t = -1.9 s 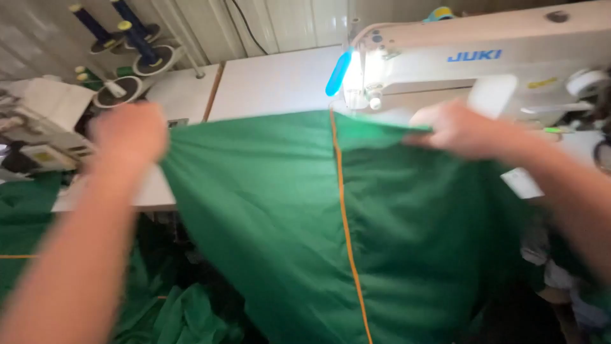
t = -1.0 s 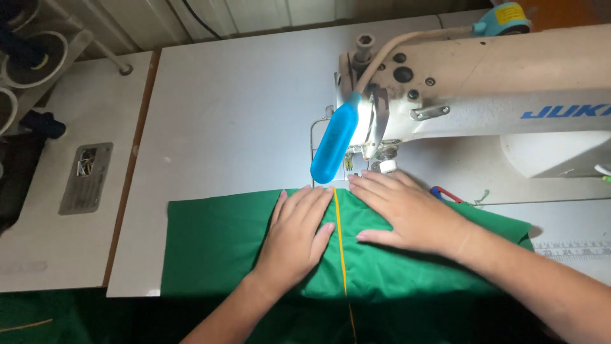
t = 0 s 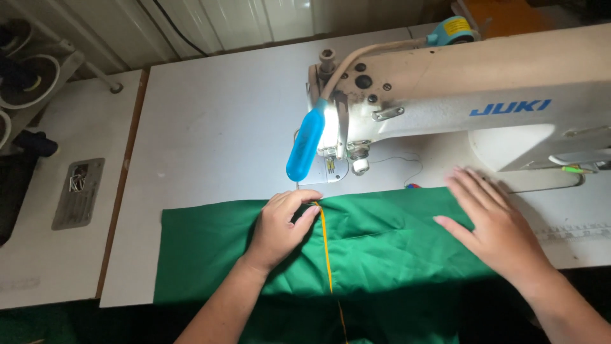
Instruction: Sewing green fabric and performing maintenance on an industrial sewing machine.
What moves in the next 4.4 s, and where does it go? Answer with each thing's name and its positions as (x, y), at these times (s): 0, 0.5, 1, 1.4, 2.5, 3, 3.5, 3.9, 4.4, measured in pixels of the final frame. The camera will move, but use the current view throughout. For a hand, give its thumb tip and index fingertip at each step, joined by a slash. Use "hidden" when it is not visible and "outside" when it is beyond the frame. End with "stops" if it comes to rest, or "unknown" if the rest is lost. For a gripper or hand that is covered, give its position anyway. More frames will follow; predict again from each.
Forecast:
green fabric panel with yellow piping: (329, 270) (333, 272) (342, 263) (345, 250) (344, 247) stops
red and blue thread snips: (413, 186) (448, 174) (461, 155) stops
left hand: (317, 210)/(320, 200) (322, 202)/(326, 189) (328, 221)/(331, 195) (333, 217)/(332, 185) (329, 211)/(334, 179) (331, 208)/(336, 179) (332, 205)/(334, 176) stops
right hand: (442, 223)/(444, 182) (433, 222)/(437, 199) (345, 253)/(332, 206) (348, 233)/(333, 184) (366, 200)/(381, 170) unknown

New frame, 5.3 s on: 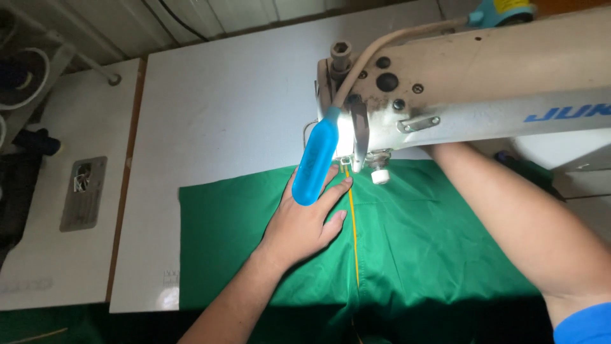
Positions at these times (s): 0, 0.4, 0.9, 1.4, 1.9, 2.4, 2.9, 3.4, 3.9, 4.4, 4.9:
green fabric panel with yellow piping: (356, 258) (357, 264) (358, 271) (364, 262) (360, 247) (360, 242) (361, 241) (355, 248) (344, 243) (336, 235) (329, 228)
left hand: (343, 209)/(351, 178) (345, 235)/(358, 194) (353, 261)/(350, 215) (351, 277)/(353, 238) (344, 244)/(346, 208) (344, 229)/(345, 194) (329, 187)/(321, 159) (343, 216)/(343, 182) (335, 243)/(338, 201) unknown
right hand: (374, 133)/(385, 123) (419, 238)/(430, 239) (384, 302)/(396, 292) (383, 289)/(360, 241) (375, 247)/(351, 208) (372, 234)/(349, 197) (391, 270)/(365, 226) outside outside outside outside

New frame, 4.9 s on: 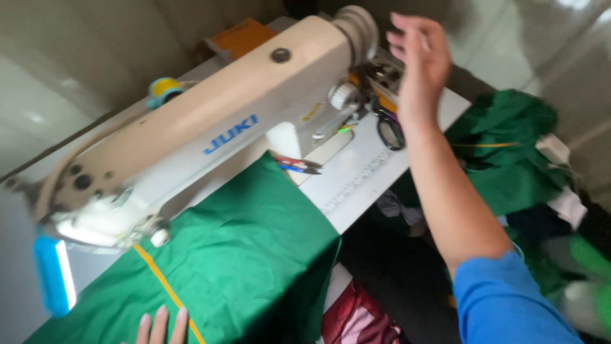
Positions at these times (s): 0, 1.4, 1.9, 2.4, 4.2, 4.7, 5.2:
green fabric panel with yellow piping: (196, 291) hidden hidden outside hidden hidden hidden
right hand: (413, 36)/(404, 27) (201, 309)/(214, 295) (323, 224)/(314, 216) (343, 177)/(336, 167) (346, 191)/(337, 174) (335, 185)/(328, 173) (332, 182)/(326, 171)

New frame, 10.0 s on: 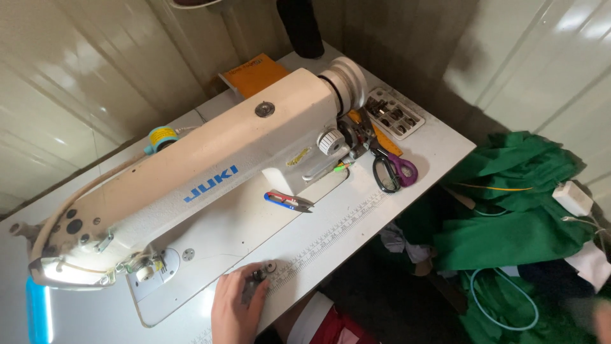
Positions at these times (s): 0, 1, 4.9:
metal bobbin case: (257, 276) (236, 266) (236, 266)
round metal bobbin: (270, 268) (287, 249) (275, 255)
left hand: (267, 285)/(258, 265) (241, 291)/(221, 270) unknown
right hand: (572, 284)/(594, 275) (274, 268)/(264, 256) (382, 160)/(392, 130)

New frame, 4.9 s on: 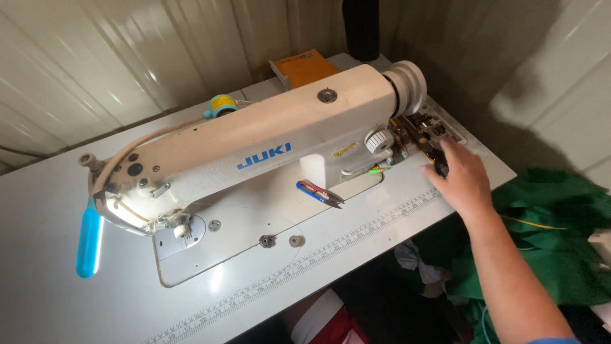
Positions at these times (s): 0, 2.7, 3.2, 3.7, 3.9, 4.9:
round metal bobbin: (297, 241) (302, 237) (322, 244) (337, 235) (334, 235) (264, 326)
right hand: (423, 167)/(438, 140) (292, 252)/(282, 234) (308, 263)/(297, 237) (319, 252)/(323, 239) (326, 252)/(318, 234) (249, 340)/(240, 328)

